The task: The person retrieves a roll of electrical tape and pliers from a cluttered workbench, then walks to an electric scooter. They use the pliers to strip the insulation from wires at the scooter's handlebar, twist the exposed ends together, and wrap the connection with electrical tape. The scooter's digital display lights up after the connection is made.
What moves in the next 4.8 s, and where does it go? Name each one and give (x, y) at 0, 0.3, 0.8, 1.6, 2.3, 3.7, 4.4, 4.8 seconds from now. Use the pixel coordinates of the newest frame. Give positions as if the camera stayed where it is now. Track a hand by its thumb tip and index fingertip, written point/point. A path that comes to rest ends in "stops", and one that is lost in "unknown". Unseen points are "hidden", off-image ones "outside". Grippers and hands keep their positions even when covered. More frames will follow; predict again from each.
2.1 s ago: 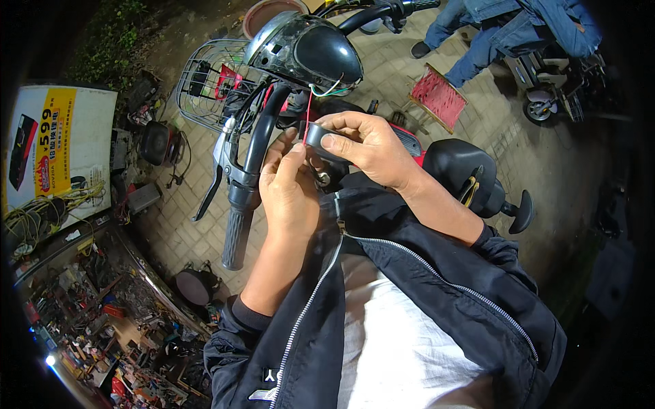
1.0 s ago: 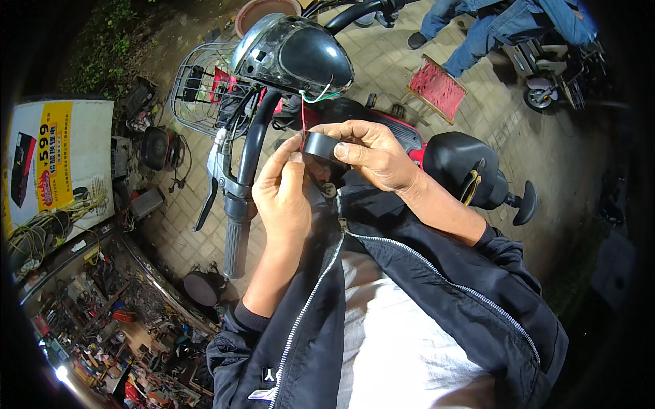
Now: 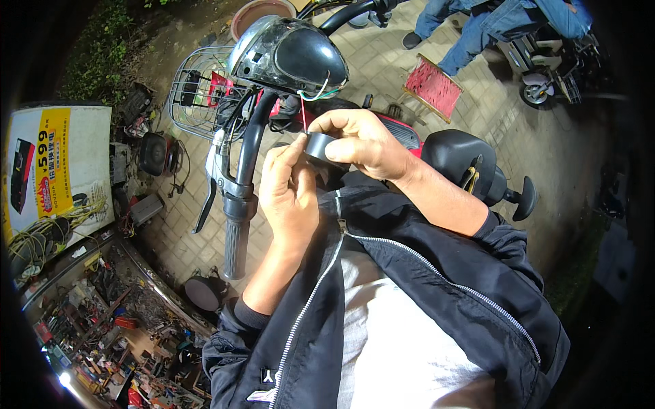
black electrical tape roll: (323, 150) (325, 152) (323, 150) (325, 148) (309, 143) (325, 149) (308, 141) (330, 151)
left hand: (303, 163)/(304, 135) (299, 155)/(302, 142) (298, 151)/(294, 132) (300, 156)/(303, 137) (316, 160)/(307, 151) (298, 145)/(303, 159) (293, 142)/(299, 163) (303, 147)/(303, 152)
right hand: (329, 150)/(309, 141) (332, 157)/(311, 140) (329, 155)/(308, 137) (335, 147)/(308, 137) (311, 139)/(308, 143) (318, 166)/(312, 148) (319, 131)/(309, 120) (328, 168)/(310, 138)

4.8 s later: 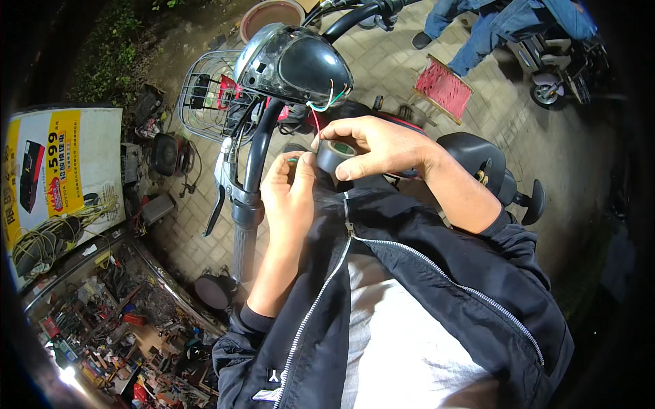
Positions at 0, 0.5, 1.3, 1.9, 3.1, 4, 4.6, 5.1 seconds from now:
black electrical tape roll: (336, 158) (290, 158) (328, 154) (303, 150) (365, 151) (474, 158) (479, 162) (483, 167)
ignition switch with keys and short cable: hidden hidden hidden (329, 198) hidden (333, 184) (328, 174) hidden
red scooter wire: (316, 123) (312, 124) (310, 123) (310, 121) (293, 124) (295, 127) (305, 125) (306, 121)
left hand: (310, 154)/(310, 158) (326, 162)/(318, 167) (317, 172)/(310, 166) (308, 161)/(310, 171) (299, 129)/(299, 134) (305, 139)/(308, 141) (310, 136)/(311, 145) (307, 129)/(325, 133)
right hand: (334, 176)/(317, 145) (328, 146)/(314, 161) (317, 146)/(327, 147) (310, 151)/(303, 141) (319, 184)/(325, 152) (446, 158)/(462, 148) (452, 158)/(469, 142) (332, 177)/(341, 154)

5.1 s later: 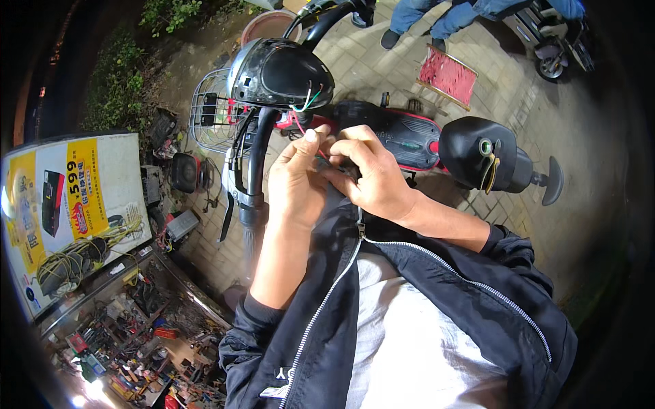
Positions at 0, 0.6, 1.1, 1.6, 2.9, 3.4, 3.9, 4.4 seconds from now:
ignition switch with keys and short cable: hidden hidden (327, 184) hidden (349, 196) (342, 182) (350, 180) (327, 172)
red scooter wire: (299, 125) (301, 122) (300, 125) (298, 128) (280, 141) (280, 141) (280, 141) (295, 122)
left hand: (300, 132)/(319, 133) (324, 174)/(314, 131) (310, 165)/(318, 155) (331, 184)/(328, 151) (358, 205)/(325, 163) (361, 188)/(345, 175) (328, 181)/(308, 146) (313, 159)/(317, 152)
right hand: (331, 175)/(335, 151) (331, 147)/(329, 141) (333, 146)/(326, 154) (333, 160)/(335, 166) (360, 214)/(346, 211) (359, 196)/(363, 191) (362, 202)/(360, 200) (345, 166)/(337, 135)

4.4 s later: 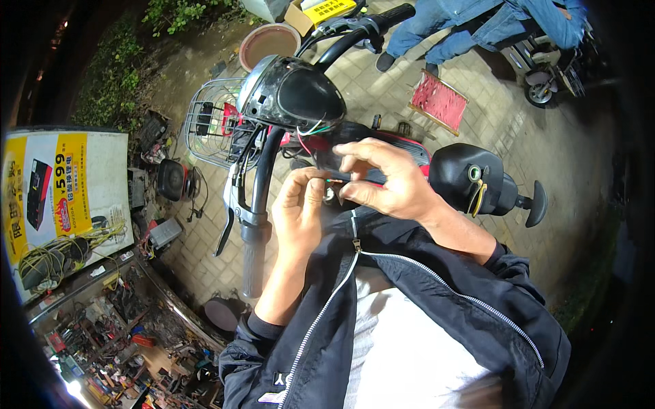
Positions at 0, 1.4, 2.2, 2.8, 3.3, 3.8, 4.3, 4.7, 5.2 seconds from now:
white scooter wire: (310, 130) (305, 132) (304, 147) (303, 146) (300, 139) (300, 141) (303, 144) stops
left hand: (317, 180)/(320, 174) (314, 172)/(316, 161) (318, 172)/(316, 161) (317, 170)/(315, 161) (326, 168)/(313, 151) (306, 161)/(308, 154) (309, 162)/(309, 156) (306, 160)/(309, 155) (290, 150)/(286, 145)
right hand: (348, 189)/(342, 158) (332, 134)/(322, 123) (329, 161)/(329, 154) (327, 163)/(327, 157) (329, 162)/(318, 161) (336, 147)/(331, 141) (323, 161)/(323, 155) (315, 170)/(321, 163) (299, 154)/(296, 150)

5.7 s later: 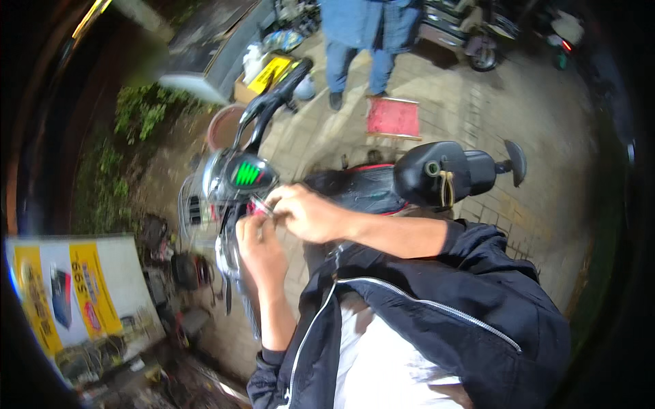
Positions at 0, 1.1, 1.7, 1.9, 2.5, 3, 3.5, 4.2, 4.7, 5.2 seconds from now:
ignition switch with keys and short cable: hidden hidden hidden hidden hidden hidden hidden (308, 231) (302, 236) (286, 248)
left hand: (269, 225)/(266, 223) (275, 219)/(276, 225) (279, 222)/(275, 218) (280, 218)/(277, 223) (281, 223)/(277, 221) (283, 225)/(276, 218) (282, 223)/(277, 219) (276, 224)/(282, 216) (271, 227)/(273, 225) (264, 229)/(263, 224)
right hand: (285, 221)/(273, 217) (291, 220)/(285, 215) (293, 216)/(286, 211) (295, 219)/(287, 215) (295, 218)/(287, 213) (293, 219)/(286, 215) (294, 218)/(287, 216) (312, 245)/(314, 242) (281, 221)/(285, 224) (272, 212)/(275, 214)

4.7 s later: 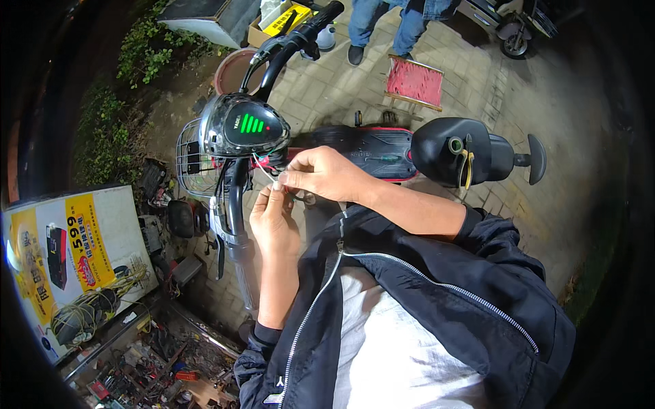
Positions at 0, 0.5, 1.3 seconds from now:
ignition switch with keys and short cable: (308, 198) (289, 210) (307, 216)
left hand: (274, 185)/(277, 183) (266, 187)/(266, 181) (294, 196)/(278, 186)
right hand: (287, 180)/(290, 183) (277, 168)/(281, 171) (443, 147)/(452, 141)

